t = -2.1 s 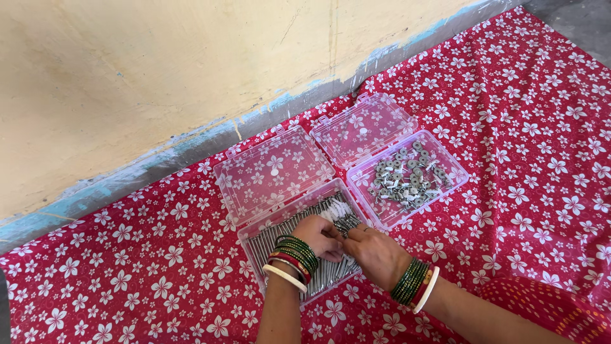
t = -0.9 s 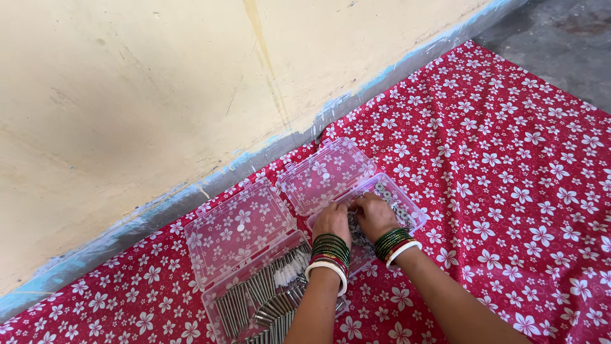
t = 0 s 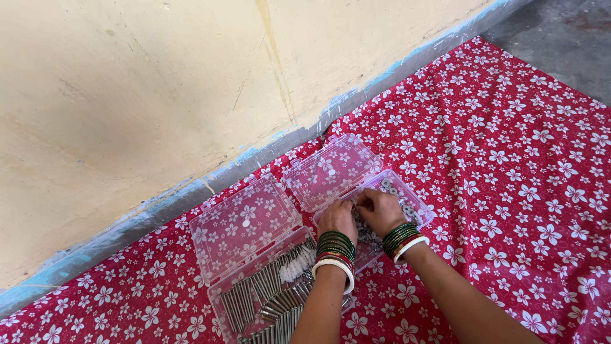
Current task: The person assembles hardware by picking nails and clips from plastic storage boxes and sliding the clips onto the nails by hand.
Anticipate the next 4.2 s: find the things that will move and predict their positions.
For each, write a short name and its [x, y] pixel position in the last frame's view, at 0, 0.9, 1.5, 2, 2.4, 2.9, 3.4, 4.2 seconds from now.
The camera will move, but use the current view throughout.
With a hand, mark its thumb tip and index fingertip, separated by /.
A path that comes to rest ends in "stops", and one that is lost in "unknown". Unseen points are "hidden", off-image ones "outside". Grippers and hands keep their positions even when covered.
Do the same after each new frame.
small metal screw: hidden [316, 253] [320, 282] [313, 281] hidden hidden hidden hidden
left hand: [347, 211]/[348, 207] [317, 257]/[315, 253] [324, 298]/[315, 287] [317, 300]/[316, 286] [309, 289]/[314, 278] [312, 289]/[316, 279] [316, 261]/[321, 250] [354, 241]/[346, 222]
right hand: [361, 208]/[362, 202] [324, 253]/[322, 251] [329, 286]/[327, 283] [327, 303]/[326, 301] [323, 306]/[321, 304] [327, 305]/[326, 307] [327, 268]/[328, 265] [394, 228]/[389, 234]

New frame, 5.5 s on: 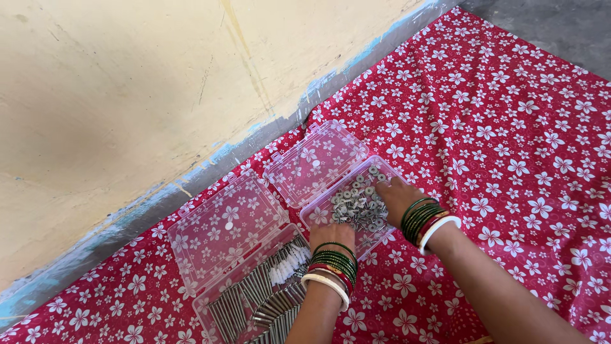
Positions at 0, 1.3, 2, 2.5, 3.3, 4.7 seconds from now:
small metal screw: hidden hidden [336, 201] [293, 239] [290, 253] [280, 253]
left hand: [345, 240]/[342, 241] [341, 211]/[335, 203] [334, 203]/[335, 196] [291, 245]/[290, 237] [287, 259]/[289, 256] [276, 256]/[278, 250]
right hand: [394, 211]/[382, 191] [382, 217]/[382, 212] [348, 208]/[344, 201] [298, 241]/[295, 237] [294, 256]/[288, 249] [289, 262]/[287, 259]

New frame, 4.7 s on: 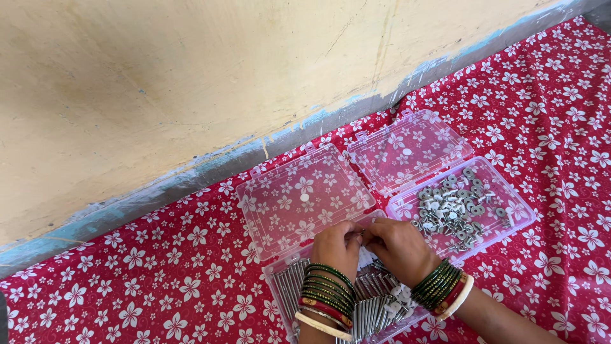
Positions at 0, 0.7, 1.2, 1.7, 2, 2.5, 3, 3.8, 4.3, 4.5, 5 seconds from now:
left hand: [358, 235]/[358, 229] [359, 235]/[366, 233] [365, 248]/[359, 239] [358, 243]/[355, 237] [356, 242]/[355, 237] [358, 242]/[354, 237] [367, 238]/[365, 234] [429, 218]/[432, 203] [435, 228]/[426, 186] [433, 232]/[424, 190] [429, 237]/[423, 192]
right hand: [369, 244]/[367, 241] [373, 242]/[368, 236] [374, 247]/[363, 233] [373, 242]/[371, 241] [370, 245]/[370, 245] [375, 244]/[371, 240] [381, 244]/[376, 238] [467, 207]/[462, 204] [443, 203]/[437, 198] [437, 210]/[429, 200] [432, 209]/[429, 207]

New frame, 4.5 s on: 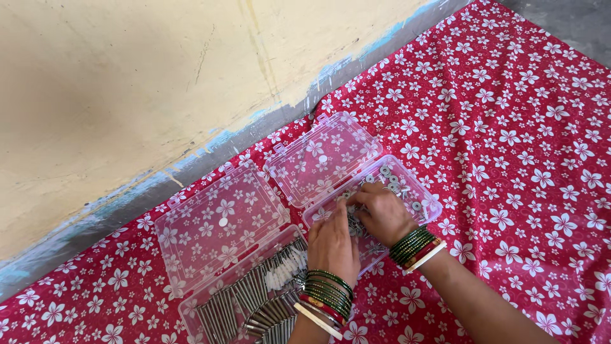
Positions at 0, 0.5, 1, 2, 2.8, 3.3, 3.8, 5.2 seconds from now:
small metal screw: hidden hidden [338, 214] [308, 281] [310, 270] [312, 271] hidden hidden
left hand: [352, 237]/[338, 197] [350, 242]/[338, 199] [337, 225]/[332, 201] [301, 283]/[306, 269] [309, 273]/[310, 257] [300, 280]/[307, 265] [304, 278]/[310, 263] [306, 262]/[311, 252]
right hand: [359, 212]/[351, 202] [358, 210]/[355, 208] [348, 216]/[345, 210] [314, 284]/[308, 276] [317, 277]/[312, 264] [319, 305]/[313, 301] [320, 312]/[313, 315] [319, 280]/[315, 277]

